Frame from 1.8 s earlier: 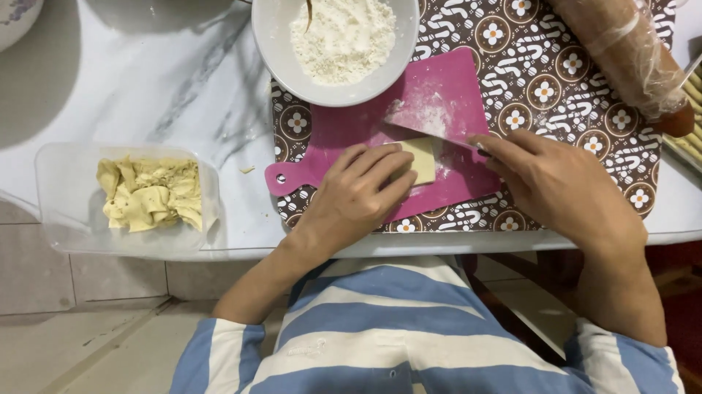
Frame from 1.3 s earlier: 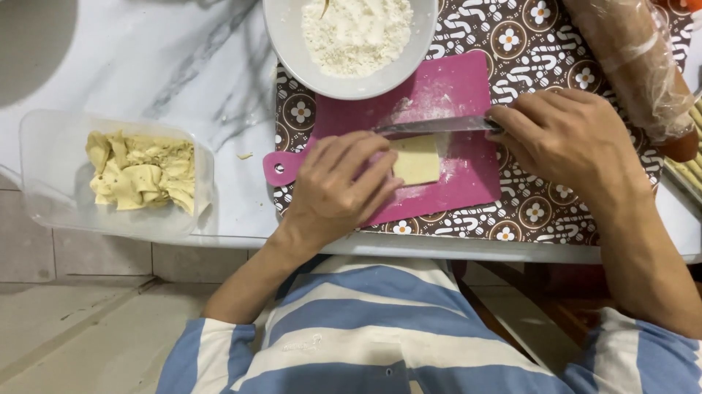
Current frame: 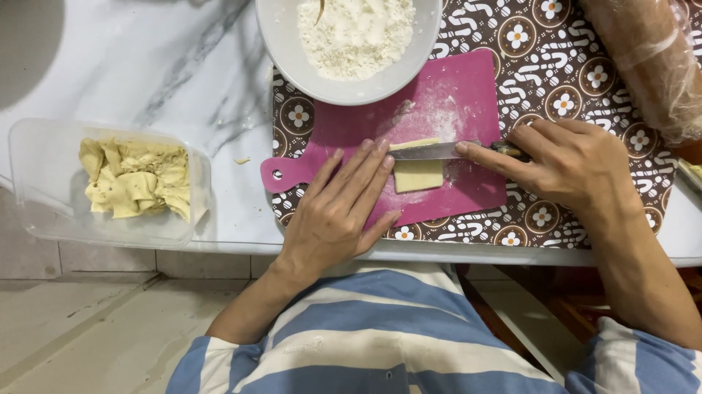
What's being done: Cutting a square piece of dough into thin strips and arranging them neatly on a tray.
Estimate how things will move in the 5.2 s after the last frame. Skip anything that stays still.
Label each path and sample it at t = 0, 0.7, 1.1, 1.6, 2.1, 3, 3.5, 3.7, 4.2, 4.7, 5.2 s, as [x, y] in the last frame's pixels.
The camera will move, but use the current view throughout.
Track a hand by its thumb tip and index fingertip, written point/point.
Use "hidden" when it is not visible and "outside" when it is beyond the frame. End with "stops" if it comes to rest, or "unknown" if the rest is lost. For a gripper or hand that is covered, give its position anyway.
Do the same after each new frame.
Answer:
kitchen knife: [461, 150] [460, 148] [461, 148] [460, 139] [457, 134] [452, 145] [466, 140] [456, 144] [468, 136] [461, 155] [458, 151]
thin dough strip: hidden hidden [415, 142] [413, 133] [409, 125] stops
left hand: [404, 210]/[392, 158] [403, 208]/[390, 155] [403, 207]/[392, 153] [402, 208]/[394, 154] [399, 213]/[402, 190] [413, 228]/[423, 184] [410, 228]/[418, 184] [410, 226]/[417, 183] [415, 230]/[425, 183] [404, 218]/[388, 161] [406, 214]/[387, 153]
right hand: [507, 133]/[463, 149] [504, 140]/[459, 147] [502, 148]/[462, 147] [497, 150]/[466, 135] [498, 125]/[468, 132] [495, 144]/[459, 143] [509, 140]/[480, 135] [491, 152]/[463, 142] [503, 134]/[481, 131] [487, 148]/[465, 156] [484, 155]/[463, 150]

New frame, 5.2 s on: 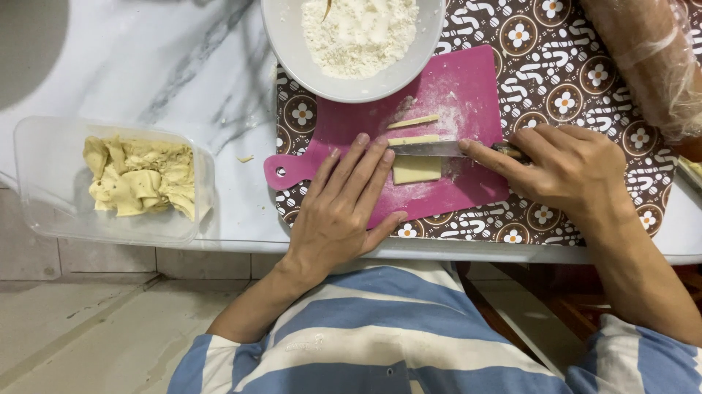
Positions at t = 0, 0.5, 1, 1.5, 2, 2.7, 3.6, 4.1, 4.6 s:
right hand: [486, 152]/[465, 147] [491, 154]/[463, 149] [491, 161]/[463, 149] [489, 158]/[463, 143] [486, 154]/[461, 140] [497, 135]/[471, 140] [493, 149]/[467, 149] [488, 161]/[464, 150] [499, 160]/[468, 145]

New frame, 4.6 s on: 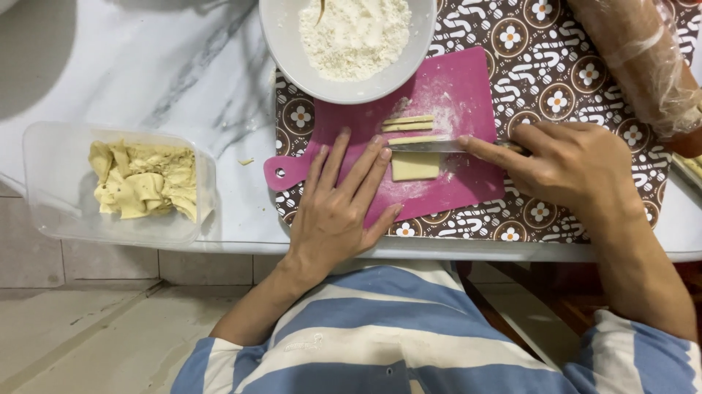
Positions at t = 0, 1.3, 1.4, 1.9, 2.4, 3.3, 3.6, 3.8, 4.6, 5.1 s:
kitchen knife: [461, 146] [457, 143] [456, 143] [458, 141] [463, 146] [451, 155] [450, 154] [450, 154] [454, 150] [447, 148]
left hand: [402, 203]/[389, 149] [399, 202]/[386, 158] [399, 203]/[387, 157] [397, 203]/[386, 158] [394, 205]/[392, 173] [392, 199]/[383, 157] stops
right hand: [496, 158]/[465, 143] [483, 167]/[460, 137] [485, 161]/[459, 135] [491, 152]/[466, 135] [496, 160]/[479, 133] [493, 153]/[450, 157] [481, 171]/[452, 158] [481, 174]/[451, 158] [506, 161]/[454, 150] [483, 163]/[448, 147]

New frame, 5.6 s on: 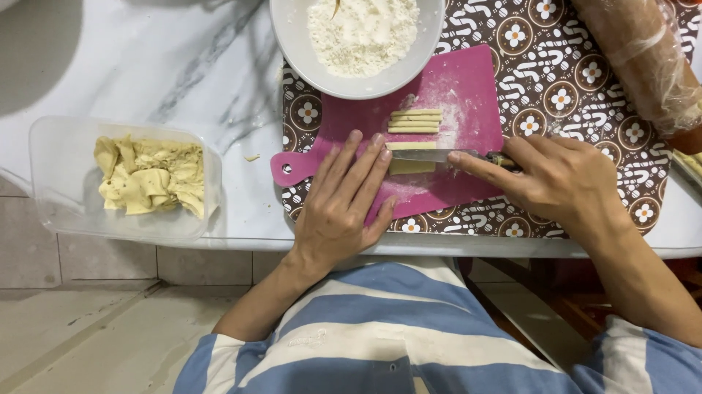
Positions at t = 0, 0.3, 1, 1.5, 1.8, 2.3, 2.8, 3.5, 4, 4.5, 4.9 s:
right hand: [503, 145]/[456, 156] [503, 148]/[455, 155] [490, 165]/[464, 147] [500, 149]/[457, 159] [501, 144]/[456, 159] [481, 166]/[453, 159] [510, 152]/[453, 155] [490, 153]/[461, 153] [520, 145]/[463, 163] [497, 155]/[458, 166] [492, 163]/[459, 165]

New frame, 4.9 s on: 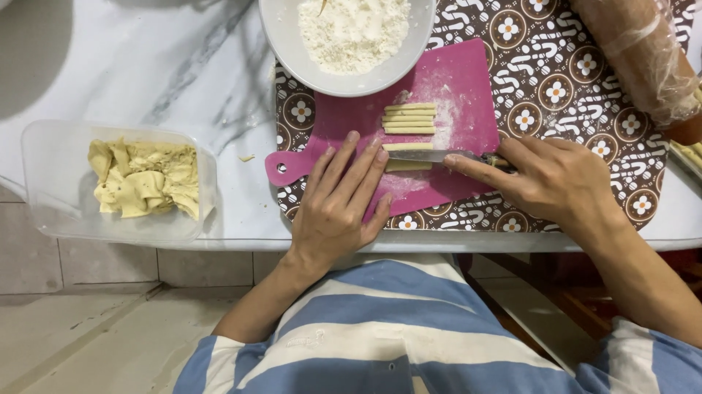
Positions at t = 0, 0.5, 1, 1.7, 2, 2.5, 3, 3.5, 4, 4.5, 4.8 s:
right hand: [488, 159]/[453, 161] [489, 162]/[449, 159] [486, 164]/[447, 159] [504, 137]/[454, 152] [508, 148]/[453, 162] [513, 148]/[452, 164] [518, 148]/[450, 166] [513, 150]/[449, 164] [503, 159]/[446, 165] [520, 157]/[452, 160] [523, 160]/[453, 158]

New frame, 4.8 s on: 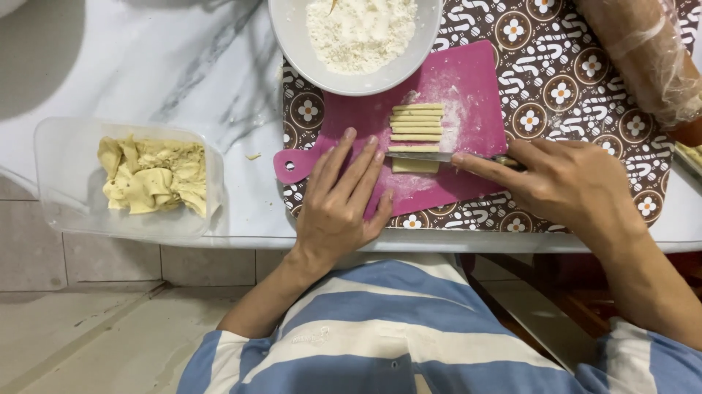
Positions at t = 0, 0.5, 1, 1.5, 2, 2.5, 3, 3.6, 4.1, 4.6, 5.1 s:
kitchen knife: [457, 158] [450, 155] [457, 168] [454, 168] [451, 165] [457, 162] [449, 161] [455, 163] [457, 173] [453, 172] [449, 170]
left hand: [389, 187]/[382, 152] [390, 187]/[382, 148] [392, 191]/[394, 163] [390, 191]/[393, 161] [391, 188]/[391, 157] [389, 189]/[386, 158] [389, 188]/[386, 157] [388, 189]/[391, 158] [390, 192]/[394, 166] stops
right hand: [527, 161]/[457, 158] [487, 158]/[453, 161] [523, 159]/[459, 172] [524, 155]/[457, 169] [510, 166]/[454, 166] [522, 172]/[461, 159] [507, 158]/[450, 164] [519, 152]/[456, 163] [519, 165]/[459, 174] [514, 167]/[457, 176] [507, 176]/[451, 174]

